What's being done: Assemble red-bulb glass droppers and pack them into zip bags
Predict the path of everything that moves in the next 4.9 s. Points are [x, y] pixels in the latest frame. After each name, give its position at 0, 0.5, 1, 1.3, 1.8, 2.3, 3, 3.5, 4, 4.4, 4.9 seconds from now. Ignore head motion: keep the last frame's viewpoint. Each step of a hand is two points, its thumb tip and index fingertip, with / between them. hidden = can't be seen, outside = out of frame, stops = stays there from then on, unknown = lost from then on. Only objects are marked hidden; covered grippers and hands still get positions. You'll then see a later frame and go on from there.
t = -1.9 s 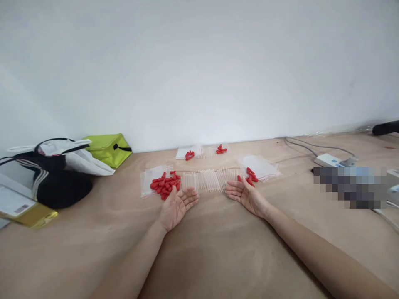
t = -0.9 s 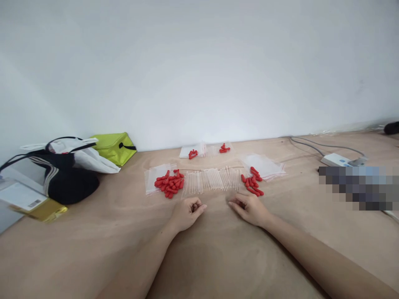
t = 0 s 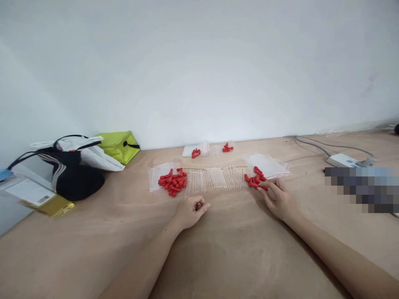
red rubber bulb: [263, 187] [228, 192] [226, 185] [226, 184] [226, 184] [229, 180] [225, 189] [225, 191] stops
left hand: [209, 205]/[203, 212] [207, 202]/[206, 206] [214, 177]/[209, 177] [212, 175]/[207, 175] [211, 174]/[205, 173] [209, 176]/[209, 178] [207, 193]/[211, 192] [206, 194]/[214, 193] [208, 196]/[216, 195] [209, 195]/[216, 194] [212, 197]/[217, 197]
right hand: [261, 191]/[257, 187] [233, 195]/[226, 190] [232, 187]/[225, 183] [232, 188]/[225, 184] [232, 187]/[225, 183] [234, 184]/[227, 181] [226, 192]/[221, 190] [224, 193]/[221, 193] [224, 196]/[222, 197] stops

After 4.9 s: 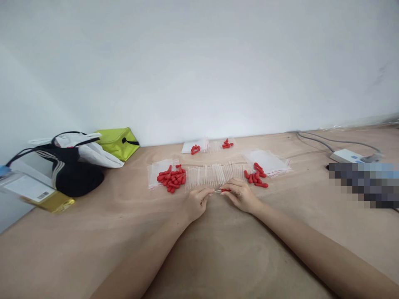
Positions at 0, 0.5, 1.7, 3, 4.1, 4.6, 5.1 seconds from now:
red rubber bulb: [224, 190] [229, 189] [231, 186] [244, 164] stops
clear glass dropper tube: [214, 192] [215, 191] [216, 190] [244, 177] stops
left hand: [210, 193]/[216, 194] [209, 192]/[211, 193] [212, 193]/[214, 194] [213, 193]/[215, 192] [221, 172]/[214, 171] [215, 170]/[209, 170] [215, 169]/[211, 169]
right hand: [223, 193]/[219, 192] [225, 192]/[225, 192] [224, 193]/[224, 191] [246, 164]/[250, 163] [254, 174]/[258, 178] [251, 177]/[254, 180] [251, 177]/[254, 181]

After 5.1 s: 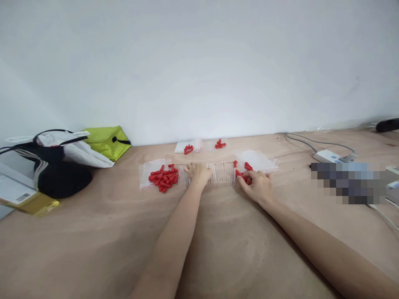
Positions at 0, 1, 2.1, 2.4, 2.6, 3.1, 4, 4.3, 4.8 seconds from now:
red rubber bulb: [247, 179] [216, 190] [215, 197] [217, 195] [218, 195] [219, 193] [219, 182] [234, 159] [239, 159]
clear glass dropper tube: hidden [204, 190] [205, 197] [206, 194] [206, 195] [206, 194] [206, 190] [220, 171] [239, 173]
left hand: [208, 169]/[203, 169] [200, 193]/[204, 192] [202, 196]/[208, 198] [205, 196]/[210, 197] [207, 195]/[211, 196] [203, 194]/[204, 198] [205, 194]/[208, 194] stops
right hand: [241, 177]/[244, 180] [217, 193]/[211, 191] [215, 198]/[213, 200] [215, 199]/[214, 198] [214, 198]/[215, 197] [216, 197]/[216, 195] [212, 190]/[214, 185] [229, 163]/[230, 167] [239, 164]/[243, 159]

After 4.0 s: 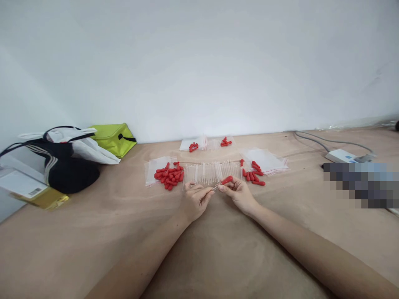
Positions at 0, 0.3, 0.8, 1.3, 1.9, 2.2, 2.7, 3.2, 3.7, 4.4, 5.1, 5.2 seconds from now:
red rubber bulb: [227, 180] [243, 157] [247, 158] [246, 163] stops
clear glass dropper tube: [214, 189] [230, 169] [247, 172] stops
red rubber bulb: hidden hidden hidden [261, 183] [263, 184] [229, 186] [228, 187] [228, 187] [232, 180] [228, 186] [227, 191] [227, 191]
clear glass dropper tube: hidden hidden hidden hidden hidden hidden hidden hidden [212, 174] [214, 186] [216, 190] [216, 190]
left hand: [212, 192]/[214, 192] [212, 192]/[215, 192] [212, 193]/[214, 194] [211, 194]/[214, 194] [203, 187]/[202, 188] [218, 172]/[211, 173] [219, 169]/[213, 171] [219, 168]/[214, 169] [208, 175]/[211, 176] [206, 187]/[212, 187] [205, 189]/[215, 189] [206, 190]/[215, 190]
right hand: [219, 188]/[221, 183] [237, 161]/[238, 165] [245, 163]/[250, 157] [249, 164]/[251, 163] [264, 187]/[265, 186] [233, 190]/[231, 186] [231, 190]/[228, 187] [230, 191]/[228, 188] [236, 184]/[228, 179] [231, 189]/[224, 187] [227, 192]/[222, 192] [227, 193]/[222, 191]

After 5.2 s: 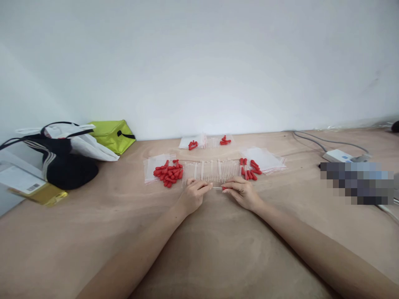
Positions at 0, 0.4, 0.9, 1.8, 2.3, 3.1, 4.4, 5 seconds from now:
red rubber bulb: [225, 189] [225, 189] [229, 186] [226, 192] [226, 174] [248, 159] stops
clear glass dropper tube: [214, 188] [215, 189] [215, 186] [214, 192] [216, 187] [252, 172] stops
left hand: [204, 188]/[214, 188] [207, 188]/[214, 189] [210, 188]/[213, 186] [213, 192]/[214, 195] [217, 192]/[217, 191] [214, 192]/[216, 192] [204, 167]/[201, 168] [206, 165]/[204, 166]
right hand: [225, 190]/[221, 189] [225, 191]/[221, 191] [225, 189]/[224, 188] [222, 195]/[221, 195] [221, 180]/[224, 178] [247, 161]/[252, 158] [228, 189]/[222, 182] [230, 186]/[232, 184]

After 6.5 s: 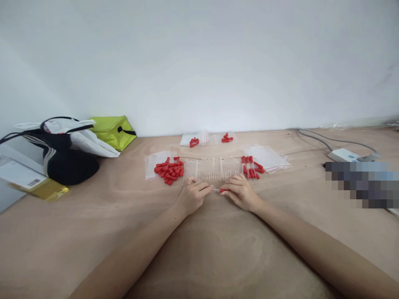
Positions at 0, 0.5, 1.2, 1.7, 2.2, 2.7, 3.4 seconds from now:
red rubber bulb: [223, 190] [224, 192] [230, 185] [247, 148] [249, 157] [252, 159] [252, 159]
clear glass dropper tube: [214, 190] [214, 192] [216, 186] [247, 163] [250, 170] stops
red rubber bulb: hidden hidden hidden hidden hidden [260, 169] [231, 184]
left hand: [206, 188]/[214, 190] [212, 192]/[215, 193] [210, 188]/[212, 189] [214, 192]/[216, 188] [213, 191]/[215, 191] [206, 184]/[203, 190] [199, 166]/[195, 169]
right hand: [223, 193]/[220, 192] [221, 195]/[220, 194] [225, 188]/[226, 187] [243, 153]/[243, 151] [246, 160]/[251, 157] [256, 165]/[261, 169] [231, 188]/[229, 185]

